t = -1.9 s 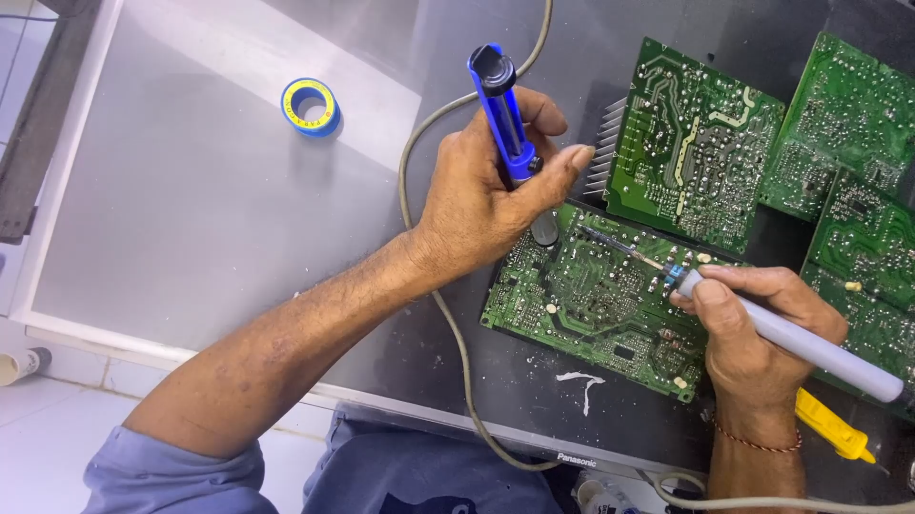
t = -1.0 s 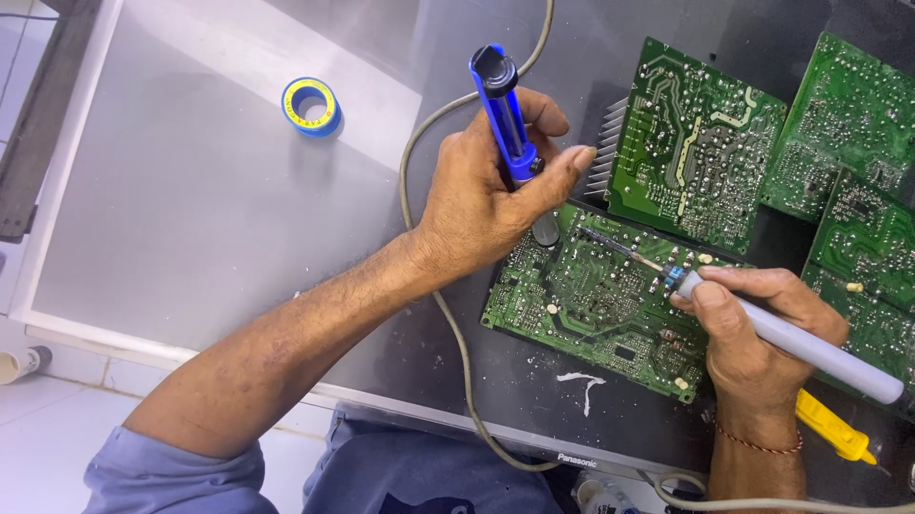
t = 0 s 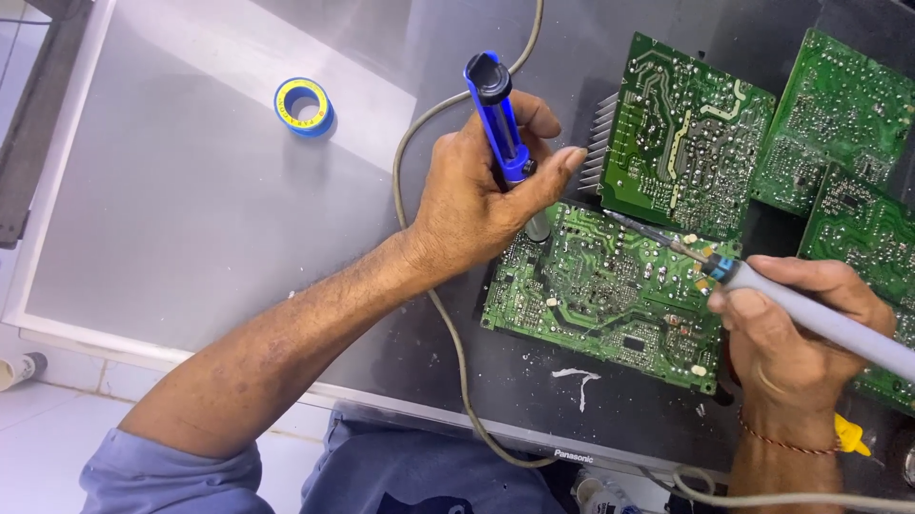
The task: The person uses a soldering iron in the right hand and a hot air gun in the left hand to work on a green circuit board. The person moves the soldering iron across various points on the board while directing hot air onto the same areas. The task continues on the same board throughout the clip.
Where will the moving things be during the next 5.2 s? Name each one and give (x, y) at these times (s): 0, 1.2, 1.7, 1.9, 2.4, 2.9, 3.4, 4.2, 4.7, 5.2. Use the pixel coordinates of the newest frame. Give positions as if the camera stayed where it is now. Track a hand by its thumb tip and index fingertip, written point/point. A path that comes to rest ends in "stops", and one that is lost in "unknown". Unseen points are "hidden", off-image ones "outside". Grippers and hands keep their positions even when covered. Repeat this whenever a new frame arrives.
grey soldering iron: (798, 308) (759, 281) (756, 278) (756, 277) (756, 278) (757, 279) (766, 280) (754, 280) stops
right hand: (738, 290)/(756, 261) (701, 250)/(704, 246) (692, 249)/(699, 241) (692, 248)/(699, 240) (695, 250)/(700, 244) (696, 251)/(701, 245) (710, 251)/(710, 244) (691, 249)/(697, 240) stops

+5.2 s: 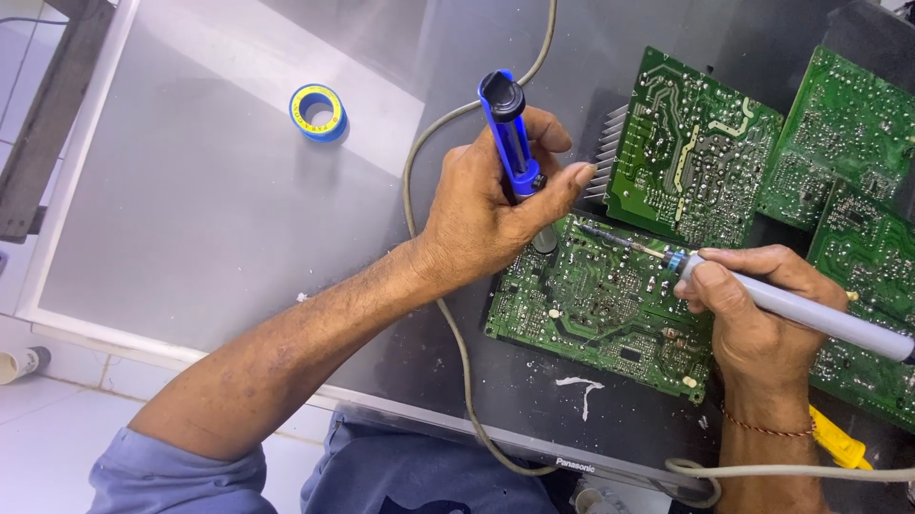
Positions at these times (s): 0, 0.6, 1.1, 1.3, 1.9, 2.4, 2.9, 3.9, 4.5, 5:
grey soldering iron: (762, 296) (762, 294) (760, 296) (761, 296) (761, 297) (780, 312) (794, 321) (808, 324) (824, 321) (905, 326)
blue desoldering pump: (519, 161) (520, 161) (518, 161) (518, 160) (519, 161) (496, 142) (496, 149) (502, 208) stops
left hand: (583, 175)/(559, 150) (585, 173)/(558, 150) (583, 174)/(559, 149) (585, 174)/(560, 150) (583, 174)/(559, 149) (563, 137)/(540, 117) (557, 146)/(529, 141) (547, 225)/(533, 206) (550, 229)/(528, 208) (555, 239)/(536, 207)
right hand: (703, 262)/(708, 253) (699, 263)/(704, 252) (698, 264)/(706, 255) (699, 263)/(705, 252) (702, 263)/(708, 255) (726, 279)/(726, 267) (740, 293)/(745, 277) (754, 294)/(760, 281) (777, 294)/(787, 281) (865, 286)/(868, 278)

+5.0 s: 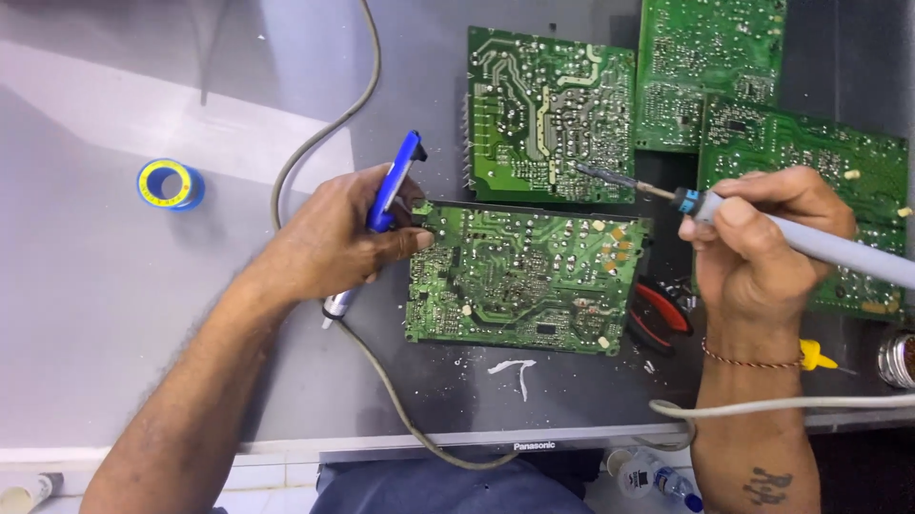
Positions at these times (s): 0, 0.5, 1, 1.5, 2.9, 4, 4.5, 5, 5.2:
grey soldering iron: (772, 230) (790, 228) (730, 241) (702, 256) (700, 279) (697, 278) (699, 278) (720, 272) (719, 270)
blue desoldering pump: (376, 226) (381, 218) (399, 227) (405, 235) stops
green circuit board with orange pads: (523, 277) (528, 275) (546, 276) stops
left hand: (433, 241)/(412, 213) (436, 237)/(422, 205) (452, 241)/(441, 219) (456, 248)/(437, 225) (453, 237)/(426, 228) (453, 238)/(429, 224) (452, 237)/(425, 228) (453, 238)/(447, 204) (450, 237)/(447, 203)
right hand: (726, 201)/(731, 192) (735, 195)/(736, 192) (693, 224)/(697, 212) (670, 245)/(668, 226) (655, 264)/(668, 254) (651, 265)/(664, 252) (655, 261)/(667, 253) (677, 255)/(687, 243) (676, 253)/(686, 241)

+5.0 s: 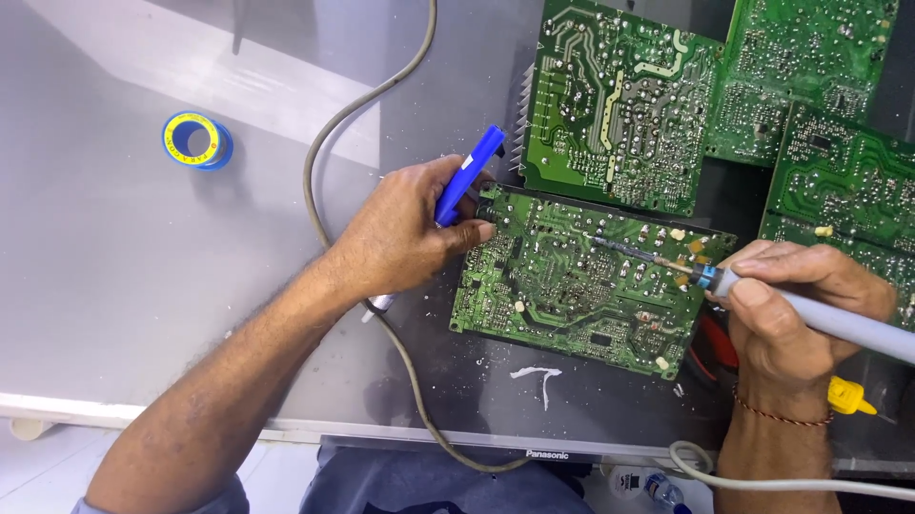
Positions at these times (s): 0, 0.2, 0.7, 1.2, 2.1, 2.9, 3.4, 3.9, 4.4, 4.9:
left hand: (494, 231)/(491, 192) (491, 230)/(491, 191) (492, 230)/(491, 189) (493, 230)/(486, 197) (494, 231)/(488, 193) (493, 230)/(483, 197) (494, 230)/(480, 205) (495, 231)/(484, 198) (496, 232)/(482, 202) (497, 233)/(473, 213)

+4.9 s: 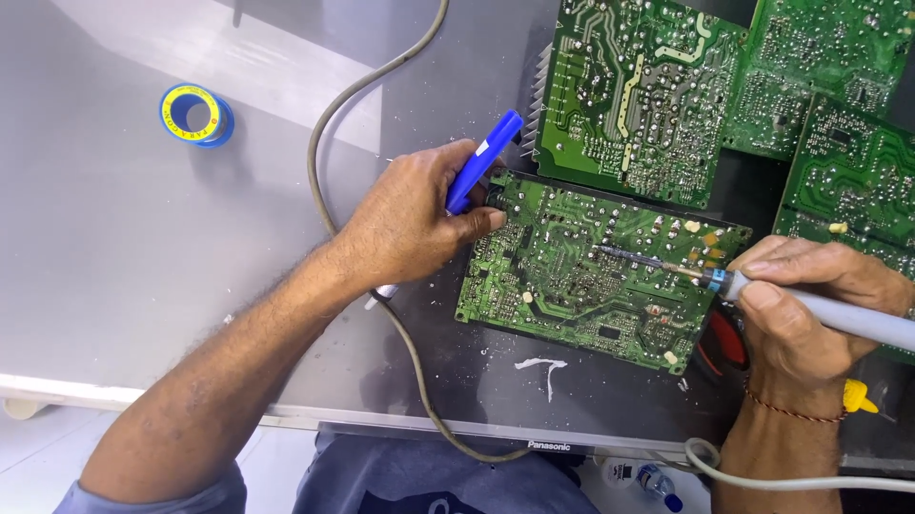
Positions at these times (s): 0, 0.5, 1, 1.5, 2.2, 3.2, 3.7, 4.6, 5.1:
grey soldering iron: (795, 303) (798, 302) (800, 303) (814, 300) (815, 300) (809, 299) (814, 301) stops
right hand: (748, 280)/(761, 264) (748, 284)/(764, 265) (746, 283)/(762, 272) (779, 284)/(786, 264) (766, 280)/(774, 263) (755, 278)/(766, 263) (764, 281)/(773, 265) (770, 285)/(764, 269) (762, 286)/(773, 264)

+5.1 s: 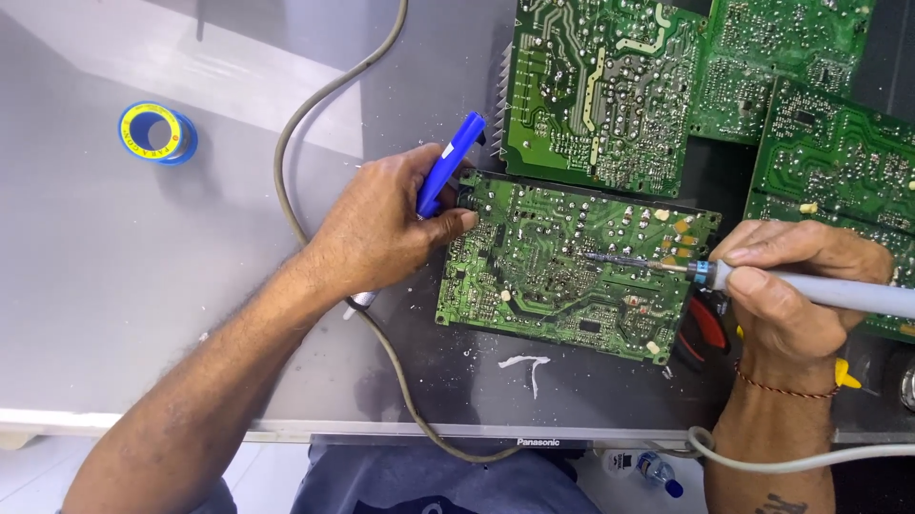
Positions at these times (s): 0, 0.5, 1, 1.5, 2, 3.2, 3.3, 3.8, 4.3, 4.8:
grey soldering iron: (786, 286) (788, 286) (789, 284) (789, 285) (787, 287) (785, 285) (785, 286) (807, 281) (864, 278) (789, 488)
green circuit board with orange pads: (572, 267) (573, 267) (572, 266) (572, 267) (572, 267) (571, 268) (571, 268) (572, 270) (569, 274) (561, 282)
left hand: (477, 220)/(463, 186) (478, 219)/(464, 189) (479, 220)/(465, 190) (478, 219)/(448, 207) (478, 218)/(455, 200) (477, 218)/(448, 204) (478, 219)/(448, 205) (479, 220)/(449, 206) (476, 223)/(463, 195) (469, 232)/(461, 197)
right hand: (733, 273)/(743, 251) (736, 271)/(743, 252) (738, 271)/(748, 252) (741, 271)/(748, 251) (731, 270)/(738, 253) (731, 268)/(741, 253) (731, 269)/(741, 254) (760, 264)/(768, 249) (838, 244)/(842, 235) (768, 444)/(770, 441)

